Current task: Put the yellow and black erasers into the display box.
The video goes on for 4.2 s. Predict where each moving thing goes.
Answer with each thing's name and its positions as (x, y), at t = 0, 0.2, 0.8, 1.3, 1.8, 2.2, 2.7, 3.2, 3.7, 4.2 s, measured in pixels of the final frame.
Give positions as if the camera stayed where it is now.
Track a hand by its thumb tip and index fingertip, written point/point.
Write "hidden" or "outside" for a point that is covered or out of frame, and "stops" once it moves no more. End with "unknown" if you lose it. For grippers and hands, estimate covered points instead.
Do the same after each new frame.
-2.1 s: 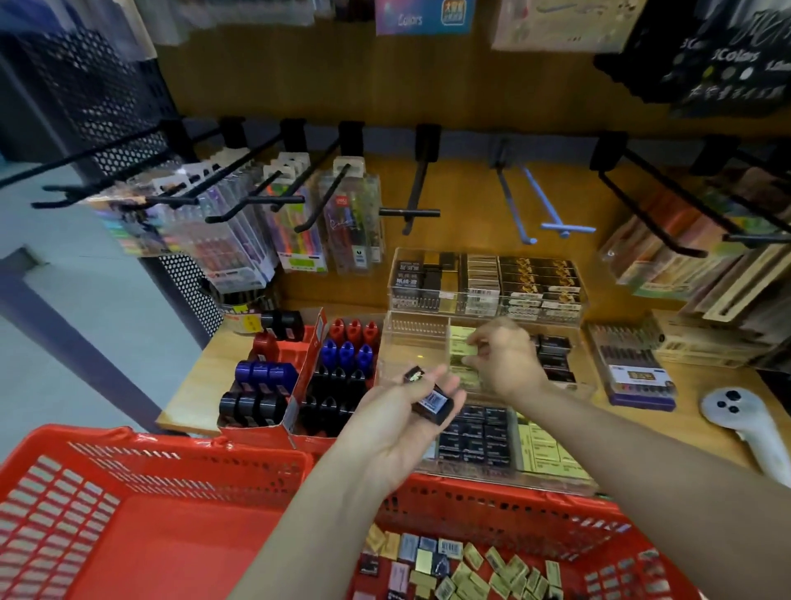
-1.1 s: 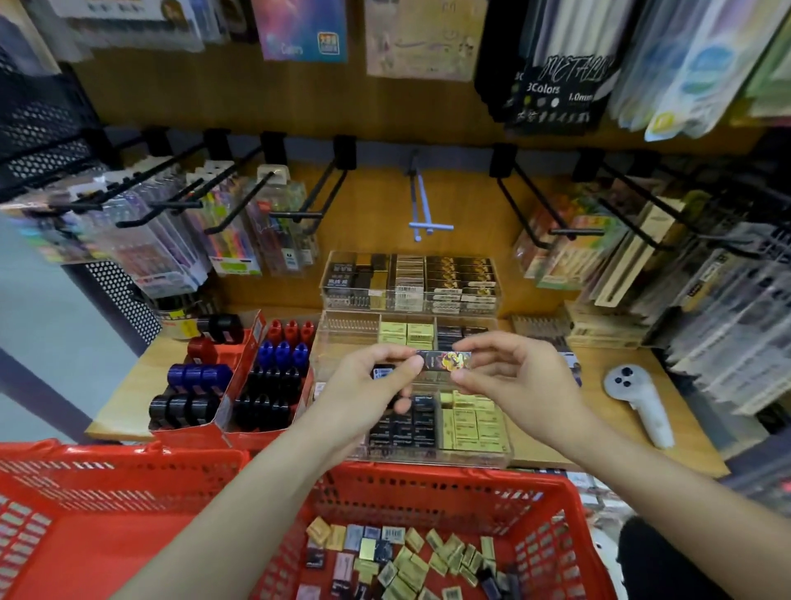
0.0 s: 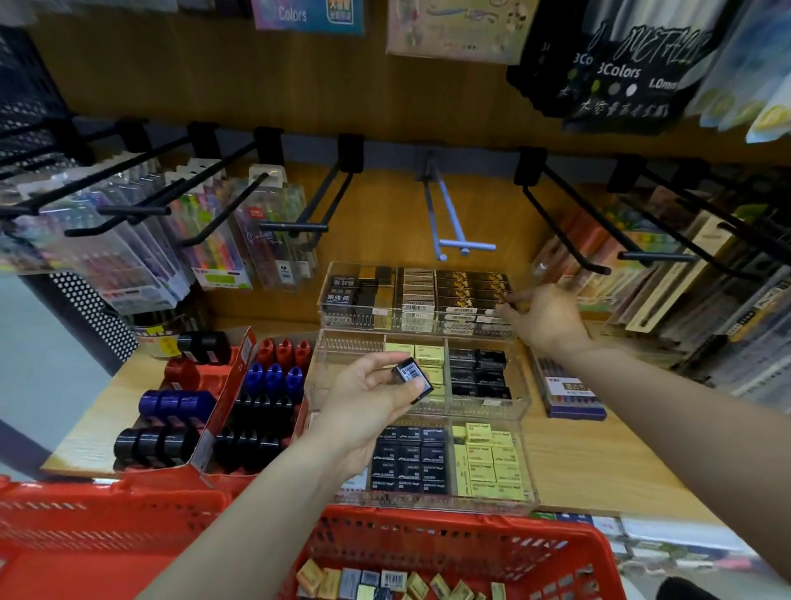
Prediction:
black eraser: (414, 377) (427, 381) (469, 398) (484, 370) hidden hidden hidden hidden hidden hidden
black eraser: hidden hidden hidden hidden hidden hidden hidden hidden outside (516, 572)
small yellow eraser: hidden hidden hidden hidden hidden hidden hidden hidden (407, 588) (474, 583)
left hand: (423, 389)/(412, 357) (429, 386)/(422, 357) (456, 423)/(448, 370) (422, 459)/(427, 387) (419, 475)/(438, 427) outside outside outside (412, 548)/outside (495, 536)/(509, 539)
right hand: (501, 304)/(510, 297) (480, 342)/(473, 328) (472, 421)/(481, 379) (475, 379)/(475, 356) (495, 395)/(485, 385) outside outside outside outside outside/(460, 502)

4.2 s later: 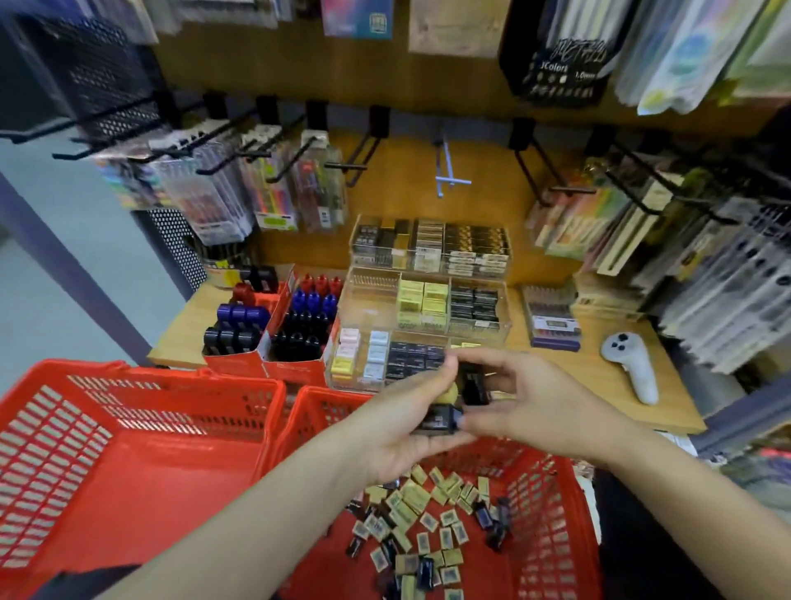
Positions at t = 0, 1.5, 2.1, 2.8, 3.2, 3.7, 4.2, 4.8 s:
black eraser: (472, 384) (452, 319) (498, 303) hidden hidden hidden hidden hidden
small yellow eraser: (447, 395) (406, 329) (390, 323) (421, 313) (433, 335) (495, 355) (461, 363) (465, 360)
black eraser: (436, 418) (394, 327) (378, 323) (390, 323) (394, 335) (402, 354) (397, 366) (411, 369)
left hand: (461, 363)/(473, 378) (447, 328)/(452, 307) (408, 326)/(412, 314) (427, 318)/(421, 299) (434, 338)/(436, 314) (426, 338)/(427, 328) (417, 355)/(423, 341) (425, 371)/(440, 338)
right hand: (459, 417)/(441, 348) (455, 348)/(462, 287) (495, 314)/(500, 296) (435, 309)/(428, 300) (439, 342)/(428, 312) (488, 364)/(498, 347) (467, 362)/(465, 345) (461, 362)/(456, 355)

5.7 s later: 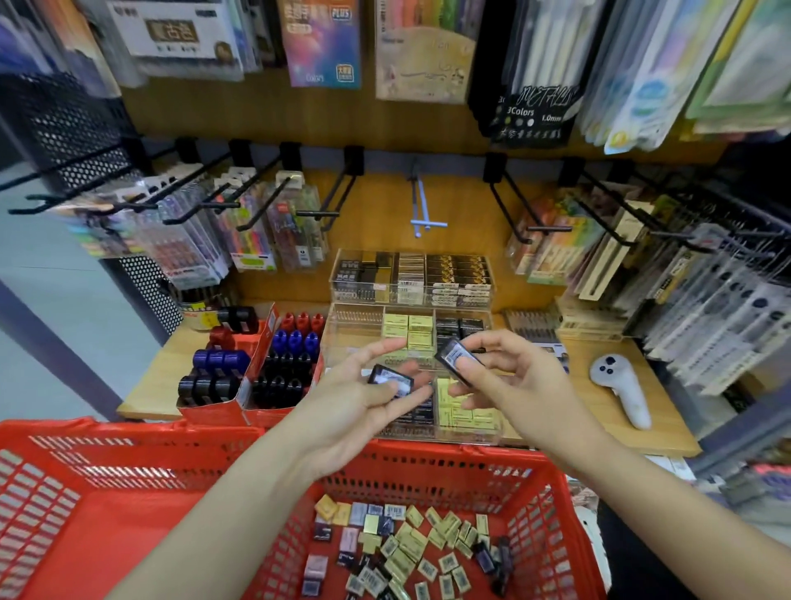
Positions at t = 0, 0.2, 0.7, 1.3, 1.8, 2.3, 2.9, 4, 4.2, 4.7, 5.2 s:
black eraser: (459, 359) (465, 357) (466, 363) (459, 377) (509, 340) (482, 342) (473, 340) hidden hidden hidden hidden
black eraser: (392, 380) (408, 377) (410, 372) (415, 373) (419, 348) (456, 340) (453, 339) hidden hidden hidden hidden
left hand: (406, 387)/(412, 341) (413, 376)/(406, 346) (429, 391)/(420, 357) (431, 393)/(435, 358) (436, 357)/(435, 334) (453, 345)/(463, 327) (453, 343)/(449, 337) (404, 469)/(415, 457) (369, 564)/(381, 559) outside outside/(380, 592)
right hand: (459, 366)/(456, 349) (463, 368)/(459, 343) (459, 382)/(462, 355) (447, 398)/(451, 360) (498, 342)/(504, 331) (487, 345)/(479, 328) (470, 347)/(471, 337) (477, 429)/(464, 425) (485, 551)/(474, 541) outside/(421, 587) outside/(439, 572)

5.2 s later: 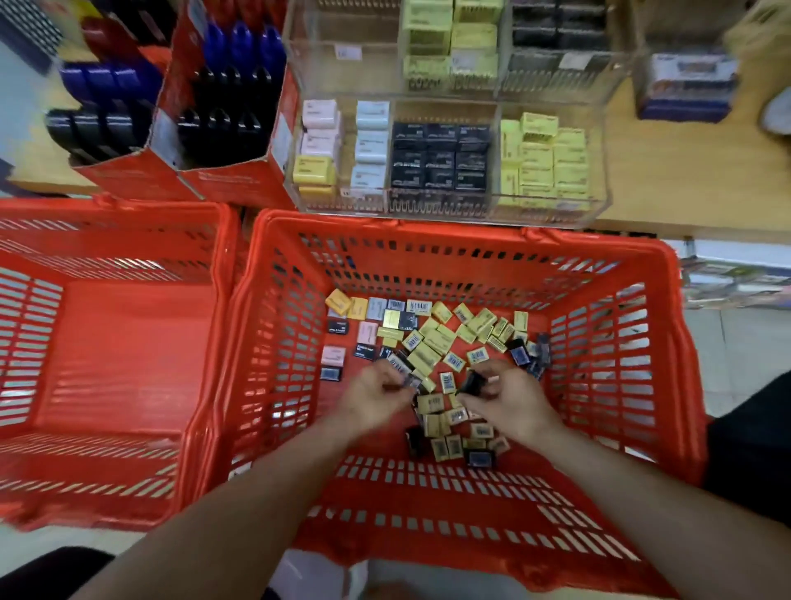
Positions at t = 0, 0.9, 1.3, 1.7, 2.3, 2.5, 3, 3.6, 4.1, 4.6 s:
large yellow eraser: hidden hidden (433, 318) (630, 242) outside hidden outside outside outside (625, 20)
large yellow eraser: hidden hidden (449, 315) (683, 219) hidden hidden hidden outside outside (713, 29)
black eraser: hidden (344, 355) (361, 347) (450, 345) outside outside outside (561, 121) (529, 140) (417, 124)
left hand: (409, 391)/(402, 385) (356, 333)/(362, 338) (372, 312)/(383, 326) (623, 211)/(553, 285) outside outside outside outside/(673, 20) outside/(619, 61) (447, 72)/(448, 63)
right hand: (456, 397)/(469, 368) (406, 376)/(387, 337) (410, 334)/(424, 306) (515, 341)/(557, 206) unknown

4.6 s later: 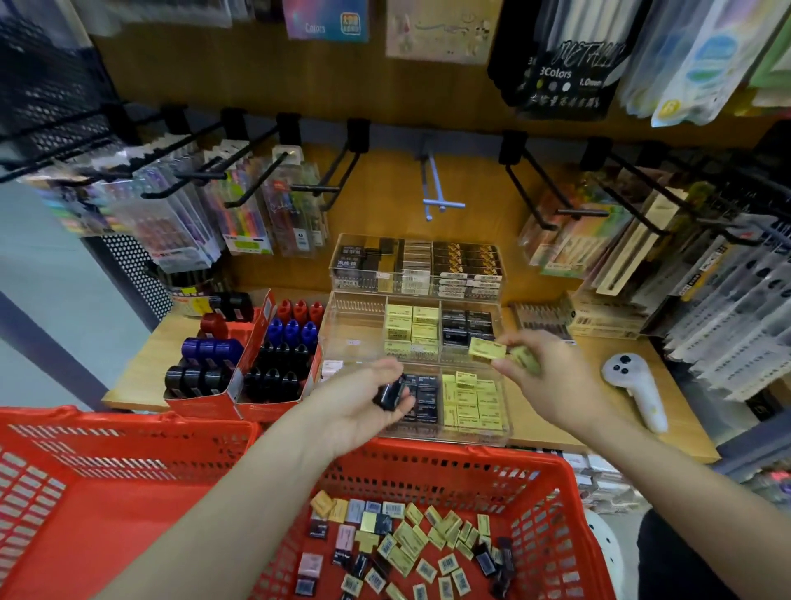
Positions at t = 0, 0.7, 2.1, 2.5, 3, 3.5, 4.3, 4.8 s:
large yellow eraser: (487, 350) (424, 324) hidden hidden hidden hidden hidden hidden
large yellow eraser: (524, 359) hidden (402, 328) (409, 331) (406, 334) hidden hidden hidden
black eraser: (391, 393) (365, 359) (358, 328) (349, 342) (350, 326) (417, 341) (479, 358) (523, 342)
small black eraser: hidden hidden hidden hidden hidden (405, 324) (434, 362) (407, 354)
left hand: (405, 371)/(406, 365) (392, 360)/(388, 346) (400, 343)/(405, 315) (379, 346)/(373, 333) (372, 339)/(375, 314) (427, 357)/(436, 305) (450, 365)/(453, 347) (411, 363)/(410, 342)
right hand: (492, 360)/(495, 341) (440, 324)/(442, 311) (405, 347)/(403, 324) (412, 335)/(412, 318) (416, 330)/(401, 334) (427, 355)/(425, 334) (479, 383)/(487, 354) (518, 351)/(525, 330)

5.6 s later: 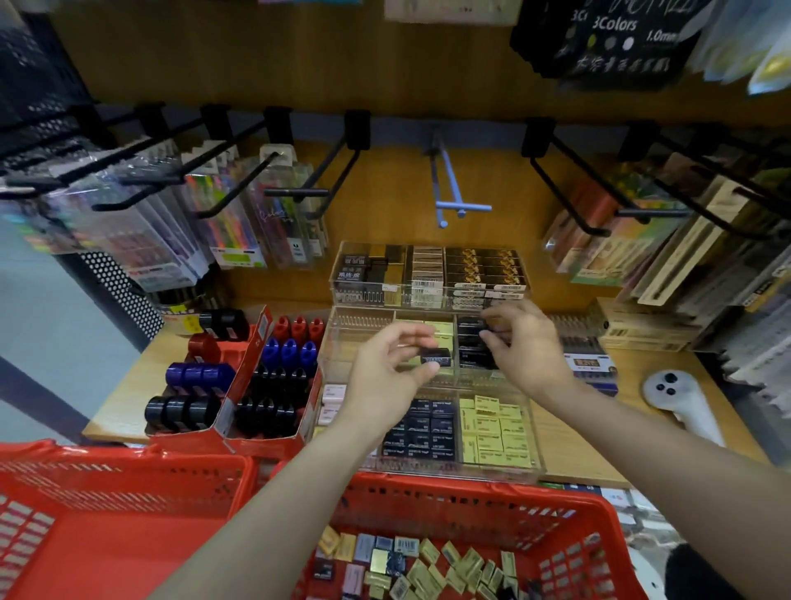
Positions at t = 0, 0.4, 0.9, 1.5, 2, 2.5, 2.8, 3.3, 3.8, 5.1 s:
small black eraser: (434, 358) (448, 377) (434, 422) (399, 421) hidden hidden hidden hidden hidden hidden
yellow eraser: hidden hidden hidden hidden hidden hidden hidden hidden (410, 580) outside
left hand: (438, 370)/(434, 332) (454, 396)/(449, 350) (390, 463)/(394, 447) (365, 457)/(387, 434) outside/(403, 594) outside/(415, 572) (415, 598)/(446, 562) outside/(431, 553) (422, 576)/(412, 565) (373, 590)/outside
right hand: (482, 332)/(480, 311) (446, 389)/(448, 363) (419, 424)/(425, 401) (396, 415)/(400, 401) outside outside/(503, 569) outside/(471, 549) (470, 588)/(459, 557) (451, 589)/(453, 572) outside

